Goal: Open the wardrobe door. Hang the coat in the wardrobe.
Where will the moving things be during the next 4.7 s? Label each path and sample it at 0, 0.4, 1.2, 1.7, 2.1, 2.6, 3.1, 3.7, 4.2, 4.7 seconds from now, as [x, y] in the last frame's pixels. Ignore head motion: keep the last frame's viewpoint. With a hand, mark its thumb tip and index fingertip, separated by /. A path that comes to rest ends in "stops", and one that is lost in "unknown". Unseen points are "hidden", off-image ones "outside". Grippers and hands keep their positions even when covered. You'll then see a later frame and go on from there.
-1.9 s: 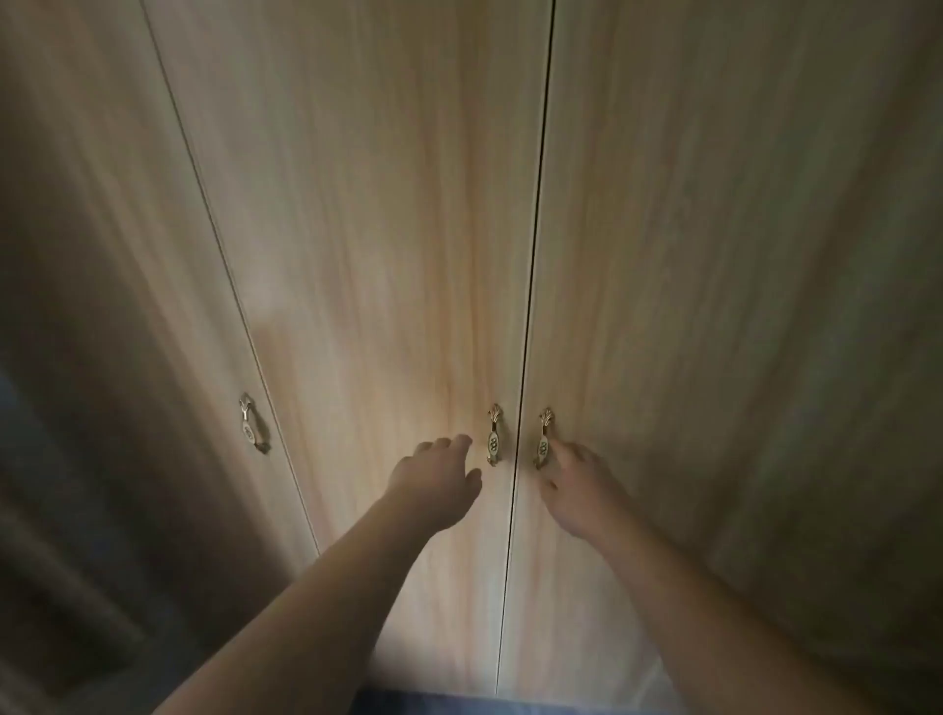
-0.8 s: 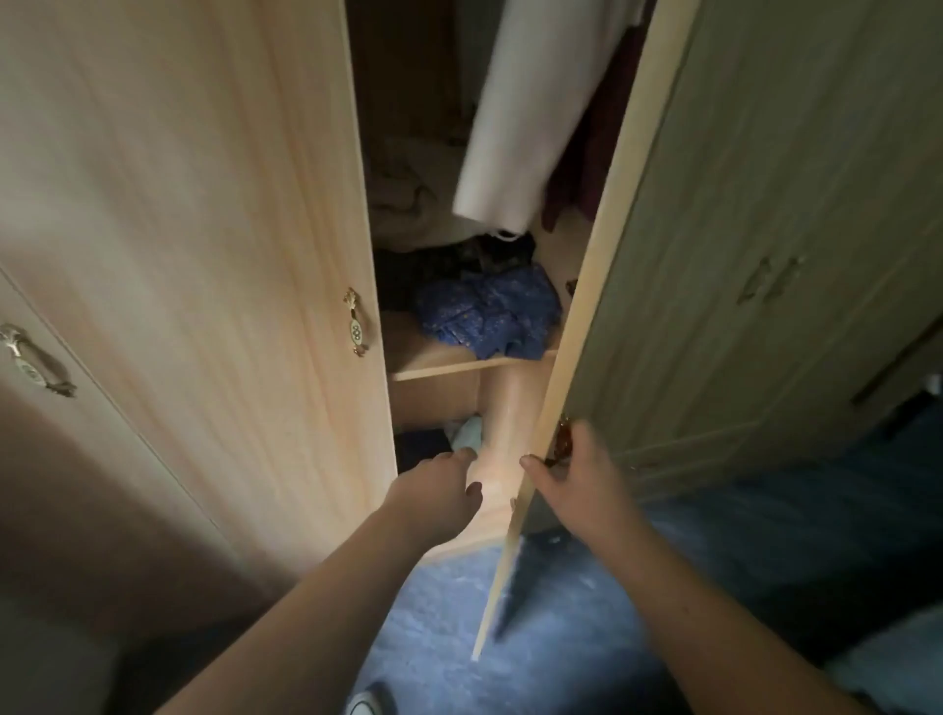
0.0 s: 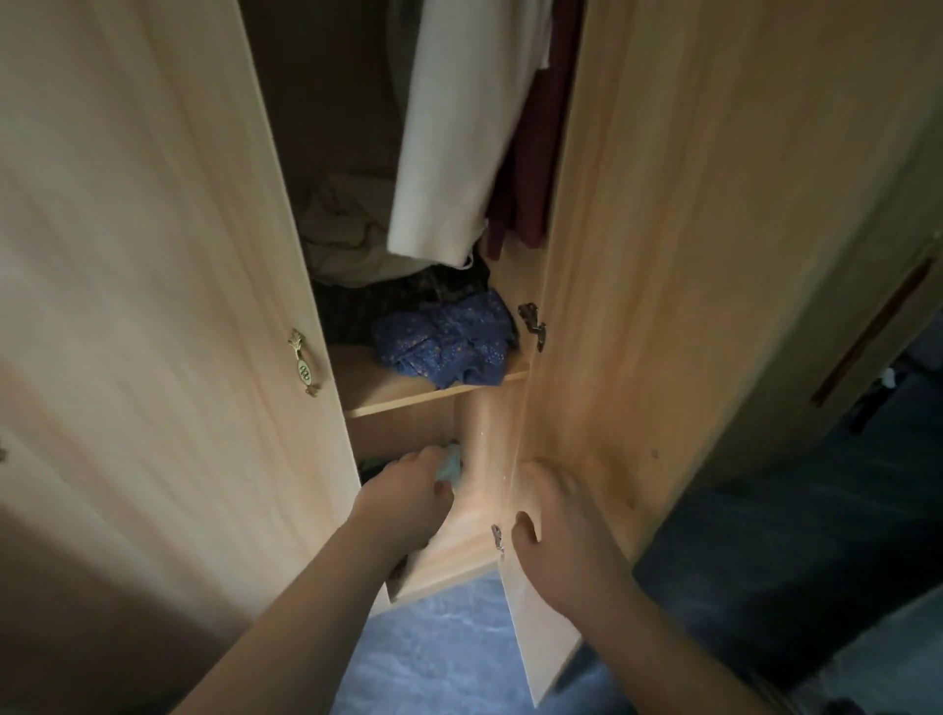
wooden wardrobe door (left-hinged): [162, 310] [162, 310] [128, 348] outside outside stops
left hand: [447, 476]/[447, 447] [307, 401]/[303, 379] [311, 465]/[264, 459] outside outside outside outside outside outside outside
right hand: [521, 509]/[523, 457] [365, 419]/[372, 378] [351, 462]/[354, 407] [176, 668]/[162, 581] outside/[206, 687] outside outside outside outside outside

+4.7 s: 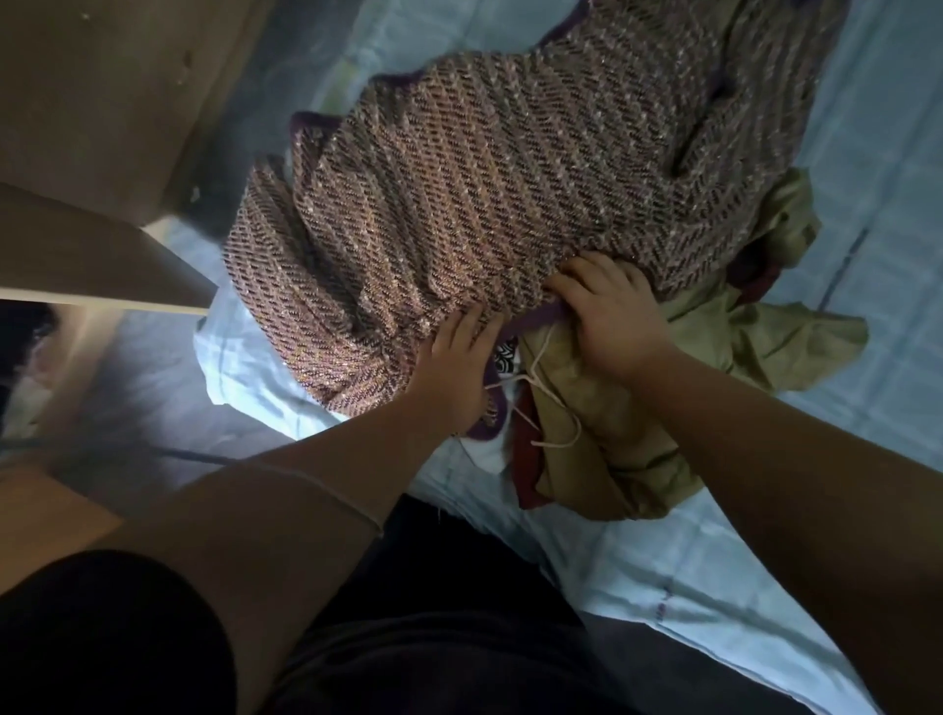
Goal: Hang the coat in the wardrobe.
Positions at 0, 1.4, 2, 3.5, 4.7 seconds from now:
purple-trimmed tweed jacket on a hanger: [508, 192] [492, 170] [96, 27] hidden hidden
left hand: [483, 386]/[496, 309] [407, 185]/[388, 152] unknown
right hand: [574, 320]/[554, 282] [664, 197]/[678, 135] unknown

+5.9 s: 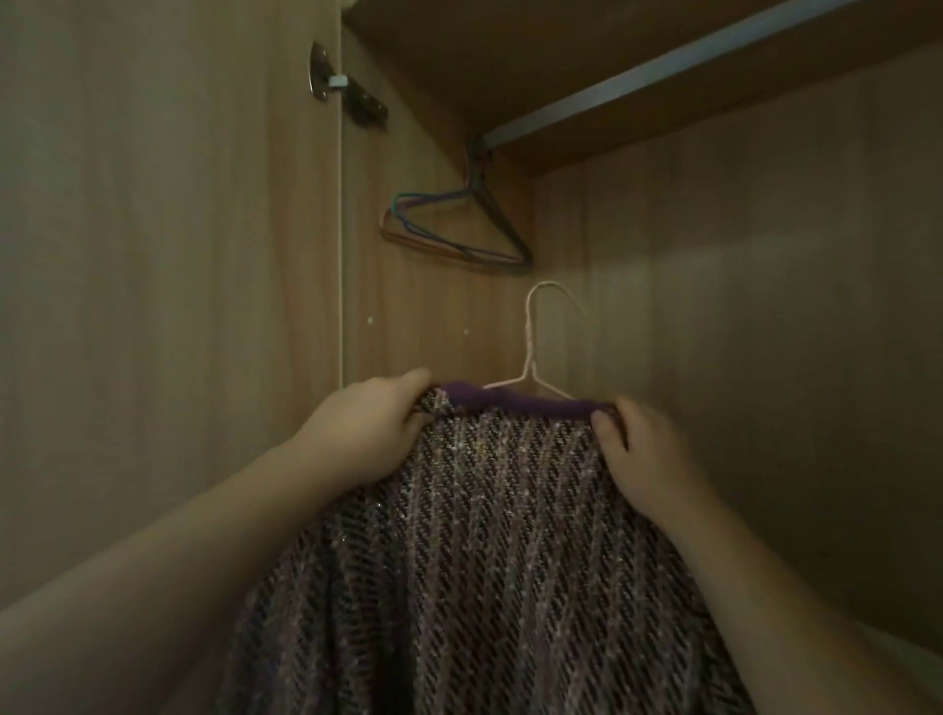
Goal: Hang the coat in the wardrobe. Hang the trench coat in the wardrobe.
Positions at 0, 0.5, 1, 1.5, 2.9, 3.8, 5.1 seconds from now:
purple-trimmed tweed jacket on a hanger: [494, 560] [473, 459] [478, 305] [485, 273] [366, 447] hidden hidden
left hand: [433, 411]/[436, 394] [432, 326]/[410, 335] [448, 185]/[425, 196] [448, 184]/[448, 190] outside unknown
right hand: [596, 410]/[598, 415] [555, 315]/[568, 330] [481, 266]/[500, 222] [465, 243]/[475, 221] outside unknown

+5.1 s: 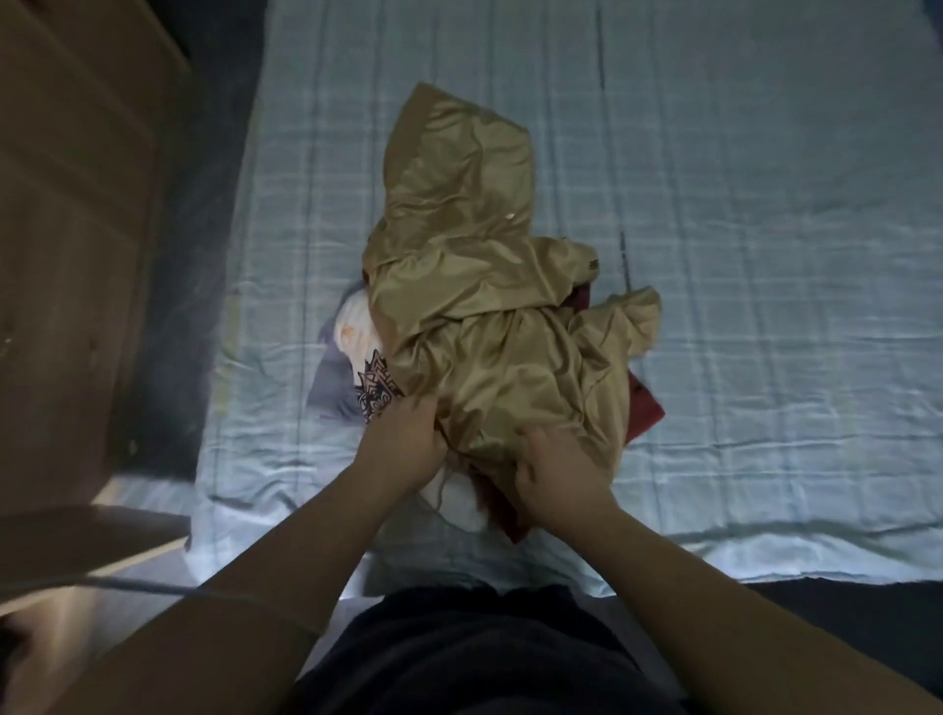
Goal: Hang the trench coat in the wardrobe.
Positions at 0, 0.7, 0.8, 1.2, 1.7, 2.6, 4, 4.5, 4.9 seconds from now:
khaki trench coat: [501, 324] [488, 340] [493, 341] [482, 320] [460, 285] [631, 358] hidden hidden hidden
pink wire hanger: hidden [438, 458] [438, 458] [483, 441] [537, 307] [808, 259] hidden hidden hidden
left hand: [438, 431]/[434, 421] [410, 494]/[407, 472] [411, 488]/[408, 466] [381, 462]/[384, 444] [400, 373]/[403, 354] [602, 309]/[619, 267] unknown
right hand: [526, 462]/[520, 438] [476, 480]/[470, 456] [482, 475]/[472, 443] [524, 444]/[526, 431] [569, 339]/[568, 345] [862, 383]/[815, 340] unknown

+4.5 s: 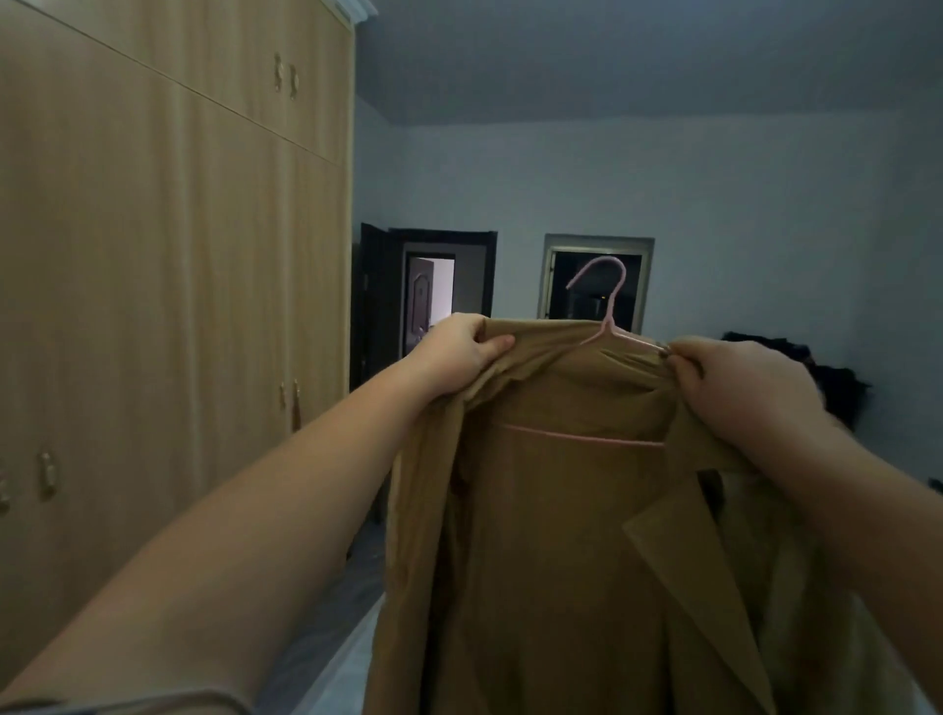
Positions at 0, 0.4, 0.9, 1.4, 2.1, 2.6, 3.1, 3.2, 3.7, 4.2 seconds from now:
khaki trench coat: [575, 531] [619, 509] [648, 558] [701, 604] [223, 710] hidden hidden hidden hidden hidden
pink wire hanger: [604, 361] [642, 334] [632, 391] [609, 382] [262, 323] outside hidden hidden hidden hidden
left hand: [516, 334]/[506, 337] [546, 353]/[537, 281] [577, 398]/[600, 385] [555, 394]/[570, 389] [82, 408]/[106, 369] unknown
right hand: [674, 347]/[665, 353] [709, 358]/[696, 368] [728, 397]/[710, 389] [672, 395]/[643, 393] [371, 335]/[360, 349] unknown

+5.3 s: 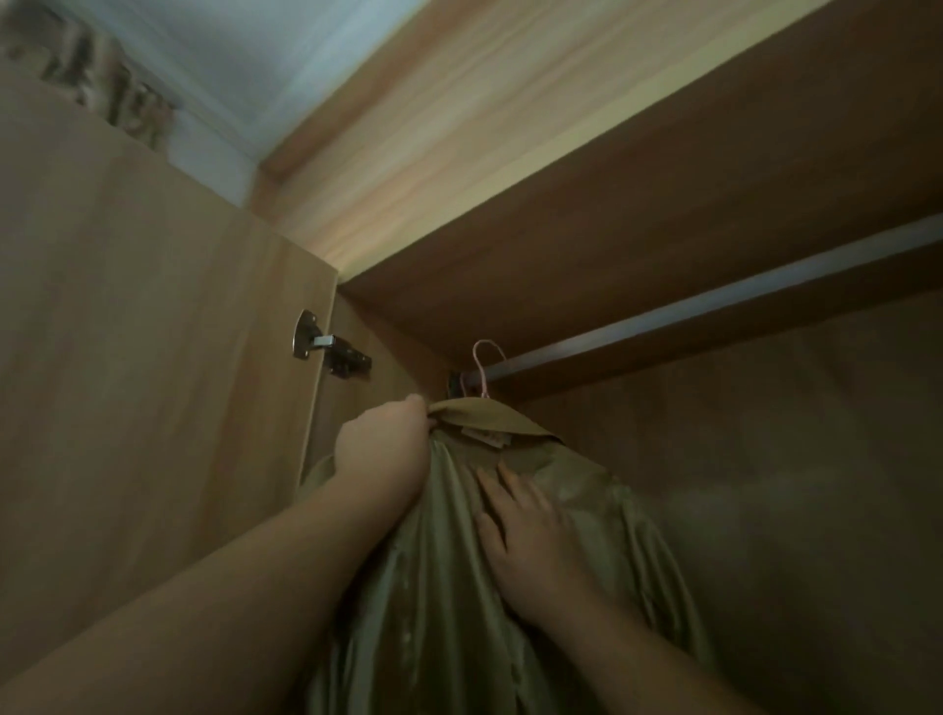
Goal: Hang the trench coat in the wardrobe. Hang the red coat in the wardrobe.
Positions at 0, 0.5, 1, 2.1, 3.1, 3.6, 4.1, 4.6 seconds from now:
khaki trench coat: [494, 568] [503, 525] [503, 572] hidden hidden hidden hidden hidden
pink wire hanger: [483, 383] [485, 382] [490, 403] hidden hidden hidden hidden hidden
left hand: [430, 409]/[416, 428] [440, 399]/[442, 411] [489, 467]/[478, 429] unknown
right hand: [480, 503]/[481, 461] [476, 495]/[469, 454] [494, 553]/[496, 509] unknown

